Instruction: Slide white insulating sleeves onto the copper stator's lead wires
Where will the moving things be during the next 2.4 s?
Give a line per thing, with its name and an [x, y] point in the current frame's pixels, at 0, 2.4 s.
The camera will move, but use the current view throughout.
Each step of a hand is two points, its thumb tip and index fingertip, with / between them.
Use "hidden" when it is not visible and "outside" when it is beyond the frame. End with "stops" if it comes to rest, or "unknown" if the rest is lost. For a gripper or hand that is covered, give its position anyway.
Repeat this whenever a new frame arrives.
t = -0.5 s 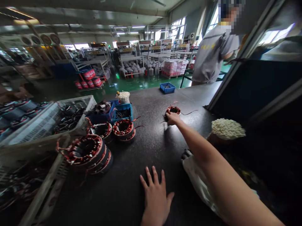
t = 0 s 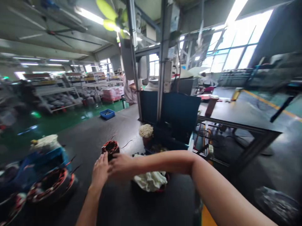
copper-wound stator: [111, 150] outside
left hand: [107, 163]/[108, 153] outside
right hand: [114, 179]/[113, 177] outside/[176, 216]

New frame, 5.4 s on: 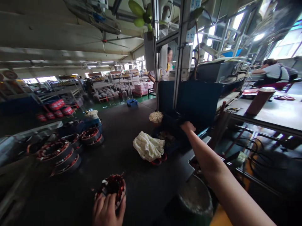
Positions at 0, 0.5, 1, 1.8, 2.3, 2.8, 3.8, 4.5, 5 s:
copper-wound stator: [112, 190] [113, 190] [113, 189] [114, 190] [112, 190] [115, 188] [114, 207] [117, 211] [114, 213]
short black sleeve: hidden hidden hidden hidden hidden [180, 116] [131, 164] [134, 182] [131, 212]
right hand: [180, 126]/[185, 126] [183, 124]/[185, 124] [181, 124]/[184, 124] [184, 124]/[183, 126] [184, 124]/[182, 125] [187, 122]/[184, 123] [132, 169]/[134, 169] [140, 184]/[142, 181] [138, 207]/[140, 205]

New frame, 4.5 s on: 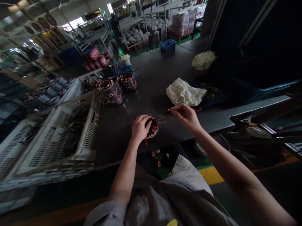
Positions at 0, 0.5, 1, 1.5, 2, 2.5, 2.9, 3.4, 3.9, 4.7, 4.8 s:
short black sleeve: [167, 112] [162, 129] [162, 119] [156, 120] [147, 116] [151, 118] [152, 116] [151, 116] [150, 117] stops
left hand: [151, 121]/[152, 118] [150, 120]/[151, 117] [149, 120]/[150, 117] [148, 120]/[148, 119] [149, 120]/[147, 119] [149, 120]/[144, 118] [139, 116]/[139, 115] [139, 124]/[141, 119] [140, 123]/[141, 118] stops
right hand: [172, 114]/[173, 113] [168, 127]/[169, 128] [165, 117]/[166, 118] [158, 119]/[161, 118] [149, 113]/[149, 114] [151, 118]/[150, 116] [151, 116]/[150, 114] [140, 120]/[139, 121] [143, 113]/[143, 112] [147, 103]/[152, 106] [150, 95]/[155, 98]

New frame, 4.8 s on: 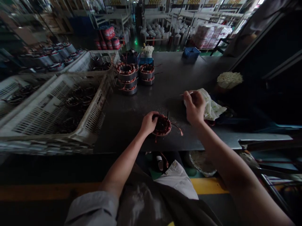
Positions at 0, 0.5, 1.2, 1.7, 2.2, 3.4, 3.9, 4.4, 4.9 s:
left hand: [156, 117]/[159, 114] [163, 125]/[166, 125] [159, 140]/[168, 134] [161, 127]/[161, 130] [146, 126]/[148, 128] [163, 130]/[164, 132] [163, 131]/[166, 132] [165, 133]/[166, 133] [163, 134]/[166, 134]
right hand: [186, 95]/[186, 99] [269, 101]/[264, 95] [259, 106]/[256, 97] [173, 136]/[168, 127] [164, 137]/[160, 130] [212, 94]/[208, 96] [234, 77]/[234, 77] [226, 111]/[226, 106] [190, 166]/[183, 163]

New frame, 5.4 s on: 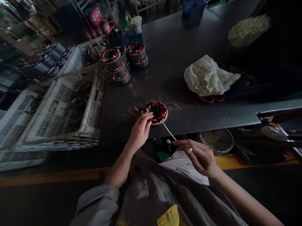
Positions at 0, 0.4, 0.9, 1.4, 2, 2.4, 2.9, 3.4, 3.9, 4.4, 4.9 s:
white insulating sleeve: [174, 137] [175, 135] [168, 126] [162, 121] [158, 121] [159, 121] [160, 121] [170, 129] [177, 115] [186, 99] [186, 99]
left hand: [150, 122]/[155, 117] [159, 123]/[161, 119] [158, 120]/[158, 115] [153, 116]/[153, 107] [155, 120]/[160, 118] [156, 120]/[160, 119] [159, 123]/[162, 122] [159, 122]/[160, 119] [157, 121]/[160, 122] [152, 126]/[154, 121] [153, 122]/[151, 124]
right hand: [186, 152]/[179, 152] [187, 147]/[180, 149] [178, 133]/[174, 136] [172, 130]/[165, 131] [163, 124]/[162, 124] [162, 123]/[163, 123] [163, 124]/[160, 125] [168, 124]/[169, 127] [160, 110]/[163, 123] [177, 113]/[169, 110] [161, 116]/[155, 117]

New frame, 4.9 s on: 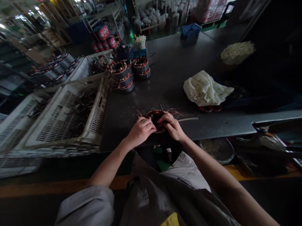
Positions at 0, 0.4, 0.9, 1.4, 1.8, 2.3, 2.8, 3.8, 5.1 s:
copper-wound stator: [155, 121] [160, 122] [159, 121] [158, 121] [158, 121] [161, 119] [162, 117] [160, 118] [158, 123]
white insulating sleeve: hidden hidden hidden hidden hidden hidden hidden [274, 31] [199, 105]
left hand: [156, 128]/[155, 130] [162, 134]/[163, 132] [159, 133]/[162, 127] [160, 134]/[160, 134] [160, 134]/[161, 134] [162, 130]/[163, 130] [165, 129]/[166, 128] [161, 129]/[164, 128] [164, 132]/[163, 131]
right hand: [164, 123]/[158, 124] [166, 119]/[164, 124] [165, 135]/[162, 129] [163, 134]/[161, 131] [163, 134]/[162, 132] [206, 123]/[204, 123] [259, 67]/[254, 69] [300, 15]/[293, 20] [210, 119]/[206, 114]

